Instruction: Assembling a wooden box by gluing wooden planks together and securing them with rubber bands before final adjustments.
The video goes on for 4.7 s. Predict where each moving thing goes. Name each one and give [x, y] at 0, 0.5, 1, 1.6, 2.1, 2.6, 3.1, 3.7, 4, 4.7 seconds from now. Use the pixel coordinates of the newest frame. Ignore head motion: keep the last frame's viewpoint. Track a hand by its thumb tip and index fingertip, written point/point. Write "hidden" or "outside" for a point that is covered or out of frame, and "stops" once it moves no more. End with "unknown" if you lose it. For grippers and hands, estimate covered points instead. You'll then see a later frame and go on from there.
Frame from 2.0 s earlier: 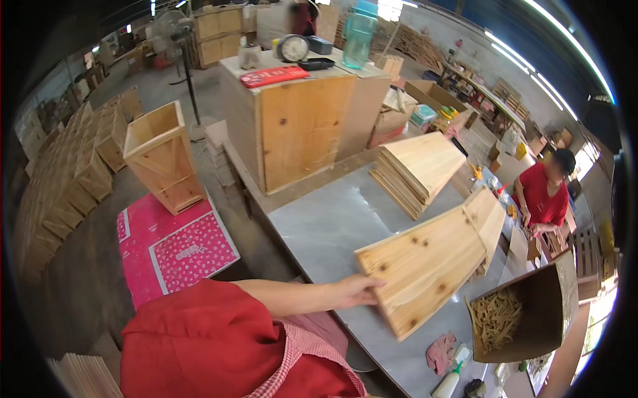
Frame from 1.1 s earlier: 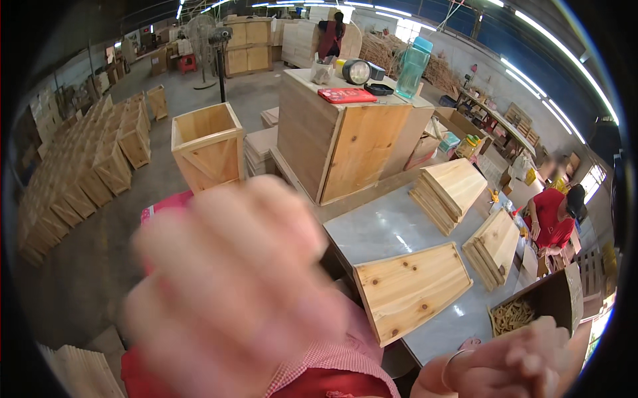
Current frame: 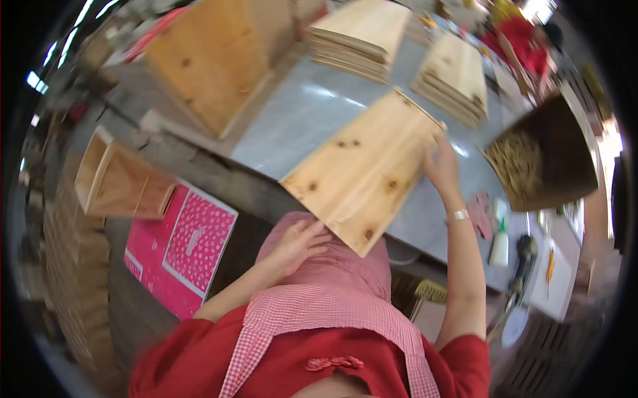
knotty tapered wooden panel: [364, 171] [364, 174] [324, 149] [364, 165] [363, 166] [408, 193] [395, 205] [380, 212] stops
tapered wooden panel with large corner knot: hidden hidden [373, 201] hidden hidden [359, 184] [362, 180] [352, 180] [363, 166] [360, 163]
left hand: [319, 222]/[322, 223] [328, 218]/[333, 222] [281, 213]/[272, 187] [329, 210]/[340, 192] [329, 222]/[349, 208] [302, 198]/[308, 192] [296, 196]/[309, 199] [291, 210]/[291, 206] [305, 185]/[304, 185] [284, 90]/[284, 99]
right hand: [428, 147]/[436, 135] [409, 115]/[417, 113] [403, 92]/[414, 75] [463, 205]/[470, 200] [454, 213]/[462, 208] [466, 205]/[474, 199] [416, 135]/[425, 131] [401, 140]/[414, 131] [414, 129]/[424, 124] [415, 135]/[427, 125]

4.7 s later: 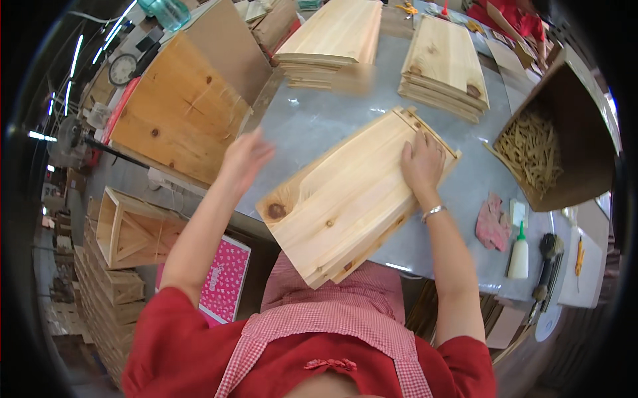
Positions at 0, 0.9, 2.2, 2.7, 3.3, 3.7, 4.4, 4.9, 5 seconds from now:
cross-braced tapered wooden panel: [334, 30] [306, 94] [224, 213] [304, 210] [278, 227] [281, 232] [340, 245] [327, 249] [327, 248]
cross-braced tapered wooden panel: hidden hidden [307, 233] [307, 233] [311, 279] [255, 160] [304, 205] [287, 207] [286, 200]
left hand: [257, 131]/[262, 138] [268, 130]/[277, 127] [192, 270]/[177, 251] [242, 267]/[248, 252] [243, 257]/[245, 245] [186, 215]/[195, 195] [253, 246]/[256, 236] [241, 256]/[247, 247] [239, 249]/[244, 240]
right hand: [408, 145]/[421, 131] [411, 147]/[421, 134] [357, 94]/[367, 82] [452, 184]/[459, 170] [408, 208]/[413, 192] [412, 210]/[418, 198] [371, 144]/[381, 136] [361, 144]/[378, 140] [365, 142]/[383, 138]

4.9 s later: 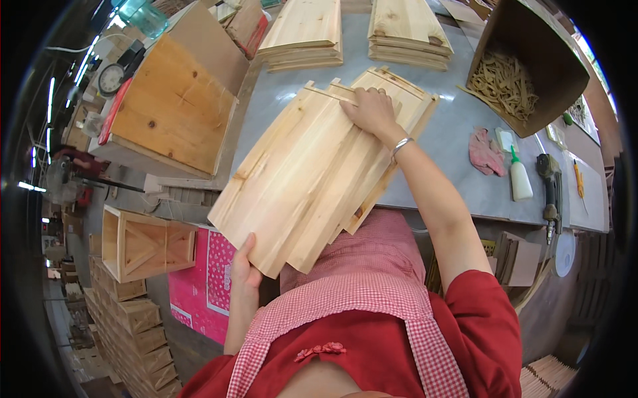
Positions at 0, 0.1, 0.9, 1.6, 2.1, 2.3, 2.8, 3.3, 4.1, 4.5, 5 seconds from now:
cross-braced tapered wooden panel: [334, 204] [334, 199] [342, 190] stops
cross-braced tapered wooden panel: [287, 174] [286, 168] [304, 157] [318, 150] [323, 149] [319, 155] [305, 155] [301, 161] [301, 161] [299, 162] [306, 159]
left hand: [251, 233]/[255, 227] [248, 227]/[250, 221] [269, 204]/[270, 195] [282, 202]/[279, 192] [284, 201]/[281, 192] [281, 205]/[279, 196] [262, 211]/[264, 205] [255, 211]/[255, 207] [260, 213]/[260, 209] [253, 218]/[257, 214] [284, 154]/[273, 134]
right hand: [344, 103]/[360, 99] [348, 100]/[363, 96] [374, 95]/[378, 90] [383, 94]/[387, 93] [388, 94]/[390, 92] [387, 96]/[388, 92] [361, 106]/[362, 95] [358, 107]/[358, 99] [361, 106]/[360, 96] [355, 110]/[355, 102] [522, 175]/[536, 175]

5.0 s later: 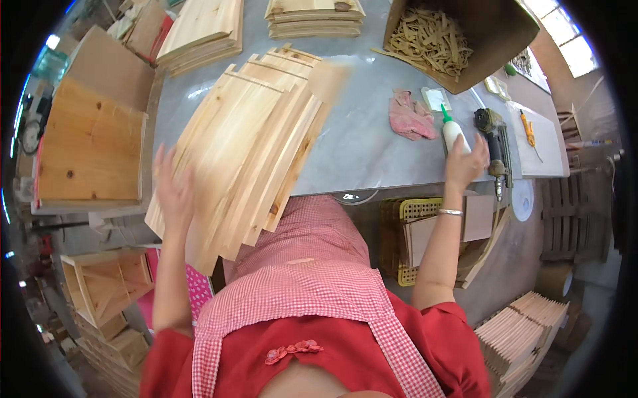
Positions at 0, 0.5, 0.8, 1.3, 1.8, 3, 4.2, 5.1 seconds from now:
white glue bottle with green nozzle: [455, 136] [445, 105] [342, 52] [342, 48] [345, 50] [341, 59] [316, 67] [347, 102]
left hand: [188, 167]/[175, 150] [258, 110]/[249, 92] [258, 111]/[249, 94] [258, 113]/[250, 94] [257, 113]/[249, 94] [259, 112]/[250, 93] [254, 108]/[239, 93] [243, 113]/[234, 94]
right hand: [458, 135]/[475, 133] [447, 107]/[455, 109] [342, 49]/[358, 46] [337, 46]/[355, 38] [344, 43]/[360, 44] [334, 59]/[355, 47] [310, 65]/[330, 63] [350, 95]/[358, 98]

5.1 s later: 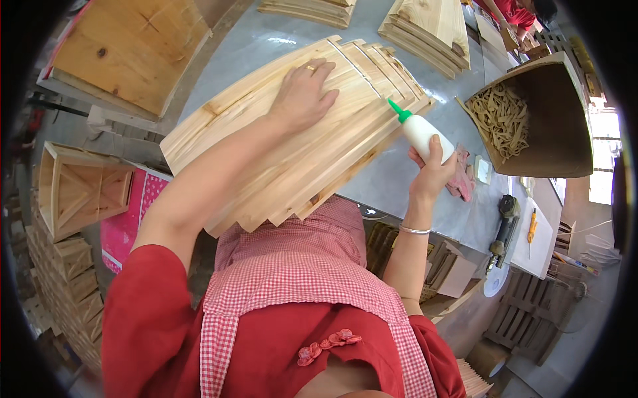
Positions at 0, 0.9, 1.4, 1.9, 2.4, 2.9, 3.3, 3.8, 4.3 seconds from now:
white glue bottle with green nozzle: [426, 137] [341, 196] [274, 238] [410, 172] [435, 137] [384, 186] [305, 245] [378, 194] [444, 137]
left hand: [331, 90]/[331, 67] [299, 109]/[299, 84] [298, 109]/[300, 85] [293, 109]/[298, 84] [289, 110]/[294, 84] [291, 109]/[294, 81] [293, 110]/[294, 84] [287, 108]/[291, 82] [287, 113]/[292, 87]
right hand: [435, 135]/[435, 139] [349, 196]/[363, 185] [274, 243]/[293, 219] [420, 178]/[422, 172] [445, 137]/[443, 144] [395, 187]/[399, 184] [311, 246]/[327, 228] [386, 202]/[394, 192] [443, 142]/[462, 147]

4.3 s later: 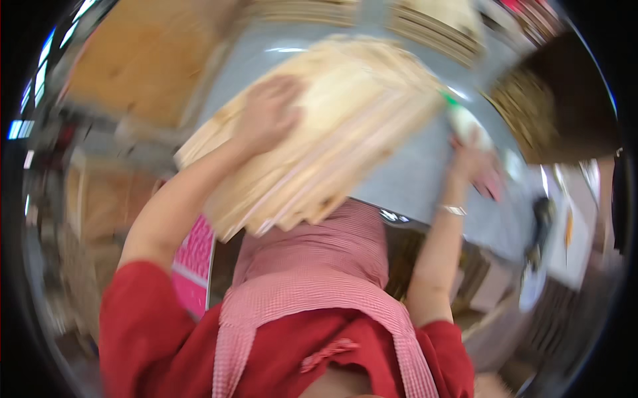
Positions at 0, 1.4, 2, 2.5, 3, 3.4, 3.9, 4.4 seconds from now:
knotty tapered wooden panel: [374, 162] [374, 162] [374, 162] [374, 162] [377, 146] [379, 149] [381, 153] [390, 139]
tapered wooden panel with large corner knot: [349, 159] [349, 159] [373, 138] [371, 133] [355, 146] [357, 148] [359, 151] [370, 138]
cross-braced tapered wooden panel: [324, 154] [324, 154] [344, 138] [340, 131] [326, 140] [328, 142] [331, 144] [345, 133]
cross-braced tapered wooden panel: [279, 134] [279, 134] [293, 125] stops
white glue bottle with green nozzle: [467, 126] [344, 227] [484, 146] [488, 113] [446, 160] [382, 220] [429, 216] [512, 194]
left hand: [299, 111]/[302, 86] [271, 84]/[268, 70] [262, 186]/[290, 178] [248, 189]/[275, 184] [251, 181]/[280, 172] unknown
right hand: [466, 131]/[487, 134] [357, 227]/[375, 211] [491, 150]/[491, 151] [488, 112]/[492, 122] [453, 157]/[462, 156] [384, 221]/[406, 205] [437, 223]/[449, 210] [510, 196]/[521, 204]

